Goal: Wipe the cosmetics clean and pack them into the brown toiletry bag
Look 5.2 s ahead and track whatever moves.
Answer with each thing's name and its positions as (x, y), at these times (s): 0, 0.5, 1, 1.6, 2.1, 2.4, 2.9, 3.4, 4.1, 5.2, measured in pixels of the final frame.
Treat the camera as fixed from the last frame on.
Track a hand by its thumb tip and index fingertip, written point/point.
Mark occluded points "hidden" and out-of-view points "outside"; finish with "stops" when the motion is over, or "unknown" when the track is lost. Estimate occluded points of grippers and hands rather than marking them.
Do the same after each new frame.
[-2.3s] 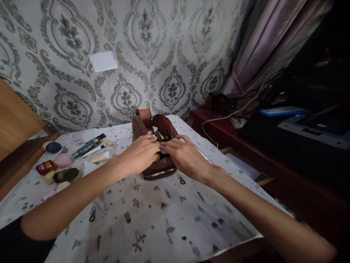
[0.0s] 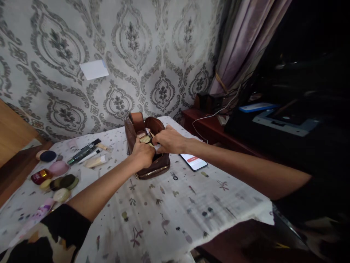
dark green bottle with green cap: (81, 154) (81, 154) (81, 154) (81, 154) (81, 154) (81, 154) (81, 154) (81, 154) (87, 149) (116, 165)
white tissue wipe: (87, 176) (87, 176) (87, 176) (87, 176) (85, 189) (82, 187) (88, 185) (64, 155) (80, 151) (109, 178)
left hand: (148, 157)/(150, 158) (149, 153)/(148, 151) (117, 177)/(121, 168) (91, 204)/(97, 197) (84, 201)/(90, 199) (83, 200)/(90, 199) (92, 201)/(94, 194) (59, 159)/(57, 160) (84, 154)/(82, 151) (98, 176)/(99, 167)
right hand: (157, 151)/(157, 148) (160, 150)/(158, 148) (157, 143)/(158, 147) (154, 138)/(153, 141) (115, 202)/(113, 207) (92, 203)/(91, 212) (90, 209)/(93, 218) (95, 203)/(96, 210) (97, 207)/(94, 214) (102, 186)/(104, 182)

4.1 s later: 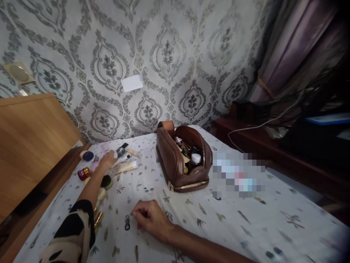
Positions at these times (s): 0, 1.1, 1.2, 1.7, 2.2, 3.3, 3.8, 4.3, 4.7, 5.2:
dark green bottle with green cap: (119, 153) (152, 173) (150, 173) (142, 213) (138, 191) (145, 182) (136, 187) (140, 186) (138, 186) (136, 189)
white tissue wipe: (113, 154) (144, 186) (145, 187) (134, 185) (125, 181) (136, 195) (120, 178) (127, 180) (134, 186) (122, 179)
left hand: (116, 158)/(114, 155) (136, 182)/(134, 173) (140, 185)/(138, 175) (126, 179)/(126, 174) (116, 176)/(119, 175) (137, 190)/(135, 181) (116, 176)/(122, 175) (123, 176)/(124, 176) (136, 184)/(127, 171) (118, 176)/(121, 172)
right hand: (134, 215)/(131, 222) (140, 193)/(139, 189) (142, 192)/(140, 190) (136, 198)/(137, 213) (142, 191)/(145, 188) (156, 174)/(156, 170) (145, 188)/(150, 186) (145, 190)/(149, 186) (144, 197)/(144, 193) (144, 194)/(146, 190)

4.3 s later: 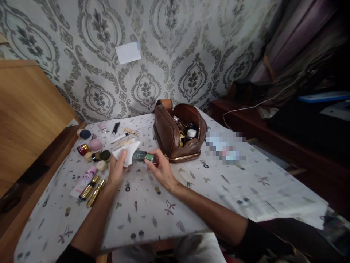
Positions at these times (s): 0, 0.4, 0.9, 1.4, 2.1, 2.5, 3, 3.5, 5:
dark green bottle with green cap: (140, 156) (138, 157) (137, 159) (140, 157) (143, 161) (145, 157) (144, 154) (145, 153) (178, 110)
white tissue wipe: (127, 153) (134, 158) (122, 152) (144, 162) (139, 166) (138, 162) (133, 159) (126, 155) (132, 158)
left hand: (124, 148)/(124, 150) (136, 155)/(127, 145) (119, 149)/(121, 147) (143, 165)/(140, 160) (141, 169)/(141, 158) (138, 167)/(138, 159) (130, 164)/(132, 157) (128, 162)/(122, 142) (183, 113)/(177, 99)
right hand: (145, 160)/(148, 156) (144, 165)/(144, 162) (144, 162)/(146, 160) (145, 160)/(146, 158) (141, 162)/(144, 160) (149, 153)/(152, 154) (154, 150)/(155, 150) (155, 148)/(156, 150) (171, 165)/(170, 158)

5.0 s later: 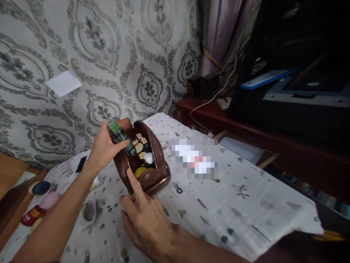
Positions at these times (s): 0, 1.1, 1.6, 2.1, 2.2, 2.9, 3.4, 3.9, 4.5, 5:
dark green bottle with green cap: (122, 138) (130, 151) (127, 152) (128, 152) (128, 152) (127, 152) (127, 148) stops
left hand: (128, 140)/(117, 126) (131, 147)/(127, 146) (126, 150)/(121, 148) (127, 149)/(125, 146) (127, 149)/(126, 146) (128, 151)/(125, 147) (128, 147)/(121, 147) (131, 150)/(127, 145) (108, 180)/(113, 178) (106, 205)/(111, 203)

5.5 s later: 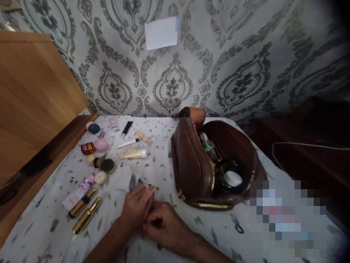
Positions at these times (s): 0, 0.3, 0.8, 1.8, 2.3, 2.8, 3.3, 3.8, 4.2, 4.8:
white tissue wipe: (129, 180) (129, 180) (129, 180) (129, 180) (129, 180) (129, 180) (129, 180) (129, 184) (143, 191) (146, 167)
pale pink tube with silver cap: (114, 123) (114, 123) (114, 123) hidden hidden hidden (144, 196) (160, 199) (165, 196) (162, 204)
left hand: (151, 195)/(157, 193) (151, 191)/(157, 188) (150, 193)/(155, 192) (120, 126)/(115, 126) unknown
right hand: (147, 230)/(154, 238) (145, 217)/(154, 231) (138, 226)/(147, 235) (143, 226)/(153, 233) (142, 224)/(148, 229) (142, 219)/(142, 219) (152, 217)/(154, 195) (165, 206)/(159, 207) (170, 199)/(163, 199) (169, 212)/(163, 215)

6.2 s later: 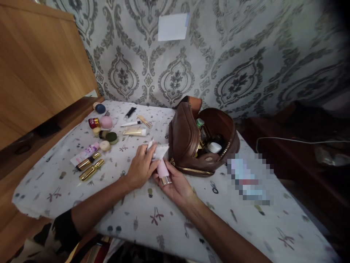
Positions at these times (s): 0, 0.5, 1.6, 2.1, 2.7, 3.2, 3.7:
white tissue wipe: (158, 150) (172, 169) (146, 138) (162, 151) (166, 148) (145, 149) (132, 144)
pale pink tube with silver cap: (162, 167) (160, 161) (156, 165) (165, 169) (164, 167) (160, 171) (146, 159)
left hand: (158, 159)/(157, 143) (169, 177)/(173, 160) (148, 147)/(148, 131) (159, 166)/(167, 151) (159, 158)/(167, 145) (157, 149)/(157, 142) (131, 135)/(141, 138)
right hand: (162, 159)/(161, 157) (164, 159)/(157, 162) (160, 163)/(158, 164) (165, 157)/(162, 154) (165, 157)/(158, 161) (162, 158)/(153, 172) (154, 172)/(151, 169)

